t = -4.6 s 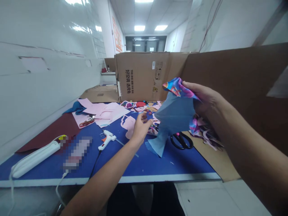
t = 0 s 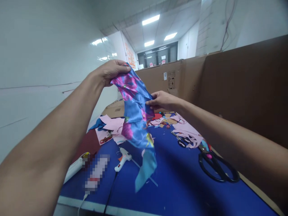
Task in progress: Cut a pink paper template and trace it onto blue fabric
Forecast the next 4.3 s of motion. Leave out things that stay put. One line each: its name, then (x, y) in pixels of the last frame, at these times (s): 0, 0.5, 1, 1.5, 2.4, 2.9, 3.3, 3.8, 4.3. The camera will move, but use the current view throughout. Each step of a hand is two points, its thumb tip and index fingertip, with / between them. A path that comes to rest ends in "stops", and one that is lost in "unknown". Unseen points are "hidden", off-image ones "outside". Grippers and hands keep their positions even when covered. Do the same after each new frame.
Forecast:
blue satin fabric: (136, 117) (167, 100) (173, 155) stops
pink gourd-shaped paper template: (146, 154) (146, 154) (146, 154) (146, 154) (146, 154) (153, 157) (150, 154) (182, 173) (184, 173)
left hand: (132, 72)/(129, 72) (159, 102)/(165, 103) (186, 205)/(182, 191) (183, 213)/(180, 194) (158, 173)/(158, 163) (147, 162)/(146, 164) (139, 154)/(141, 152) (180, 187)/(182, 192) (183, 193)/(187, 194)
right hand: (143, 106)/(149, 104) (174, 109)/(173, 108) (203, 155)/(189, 148) (198, 196)/(188, 185) (209, 214)/(199, 196) outside/(202, 199) (214, 211)/(205, 197) (221, 213)/(210, 199) (207, 206)/(198, 194)

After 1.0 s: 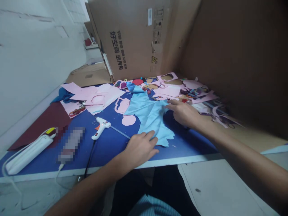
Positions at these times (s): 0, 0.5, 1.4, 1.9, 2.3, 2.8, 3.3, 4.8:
pink gourd-shaped paper template: (129, 119) (129, 119) (129, 119) (129, 121) (126, 118) (157, 129) (159, 129) (157, 131)
left hand: (157, 151)/(154, 142) (154, 156)/(153, 144) (135, 133)/(136, 126) (124, 126)/(124, 129) (113, 120)/(115, 118) (154, 140)/(155, 143) (156, 143)/(158, 143) (147, 143)/(153, 140)
right hand: (175, 113)/(164, 109) (167, 143)/(160, 137) (173, 152)/(167, 142) (175, 153)/(169, 144) (177, 149)/(172, 142) (181, 149)/(175, 143) (173, 147)/(167, 142) (168, 150)/(163, 140)

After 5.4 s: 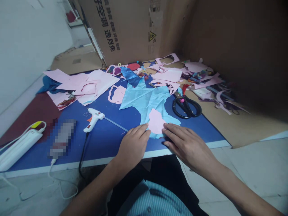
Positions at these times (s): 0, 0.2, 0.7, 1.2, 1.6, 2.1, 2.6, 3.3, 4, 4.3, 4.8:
left hand: (146, 137)/(151, 133) (146, 137)/(151, 134) (155, 129)/(158, 125) (158, 129)/(159, 124) (155, 129)/(159, 123) (158, 129)/(159, 123) (157, 128)/(159, 123) (158, 130)/(160, 123) (157, 125)/(158, 123) (158, 125)/(157, 122) (156, 125)/(158, 120)
right hand: (166, 140)/(162, 131) (166, 141)/(162, 131) (166, 140)/(162, 130) (166, 140)/(162, 130) (164, 130)/(157, 119) (169, 134)/(165, 124) (166, 142)/(162, 130) (162, 137)/(159, 125) (161, 135)/(157, 124) (161, 135)/(157, 124) (163, 134)/(158, 123)

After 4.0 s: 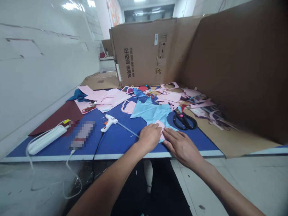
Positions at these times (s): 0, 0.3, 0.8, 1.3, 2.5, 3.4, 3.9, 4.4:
pink paper offcut sheet: (171, 97) (171, 97) (171, 97) (171, 97) (171, 97) (170, 97) (179, 87) (185, 86)
right hand: (164, 140)/(161, 132) (164, 140)/(161, 131) (166, 139)/(162, 130) (166, 139)/(162, 132) (173, 104)/(172, 99) (177, 100)/(178, 101) (188, 92)/(188, 94) (191, 91)/(196, 90)

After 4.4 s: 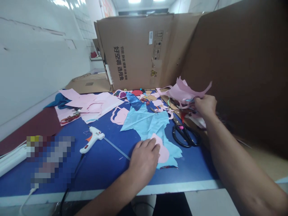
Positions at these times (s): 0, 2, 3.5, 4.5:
pink paper offcut sheet: (186, 93) (162, 104) stops
looped pink paper trimmings: (166, 112) (166, 112) (179, 110) hidden
left hand: (158, 153)/(160, 147) (158, 153)/(160, 147) (159, 154)/(161, 147) (150, 108)/(149, 111)
right hand: (192, 97)/(196, 96) (182, 107)/(183, 108) (188, 97)/(189, 94) (155, 112)/(154, 111)

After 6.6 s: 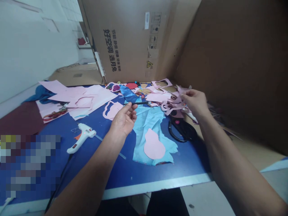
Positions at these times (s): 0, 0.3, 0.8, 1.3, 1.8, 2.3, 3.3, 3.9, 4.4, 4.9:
black pen: (138, 103) (138, 103) (145, 103) (155, 108) (168, 96) (166, 99) (166, 100) (159, 110) (159, 115) (158, 114)
looped pink paper trimmings: (175, 104) (186, 101) (179, 106) stops
left hand: (131, 103)/(131, 105) (132, 103)/(131, 105) (136, 104)/(135, 105) (145, 108)/(146, 109) (149, 134)/(154, 134) (149, 149)/(154, 147) (154, 151)/(155, 144) stops
right hand: (181, 97)/(180, 97) (197, 92)/(200, 86) (156, 106)/(155, 97) (150, 108)/(144, 106) (163, 95)/(159, 96) (162, 96)/(157, 99) (159, 98)/(156, 101) (152, 124)/(149, 110) (155, 128)/(152, 113) (155, 133)/(150, 115)

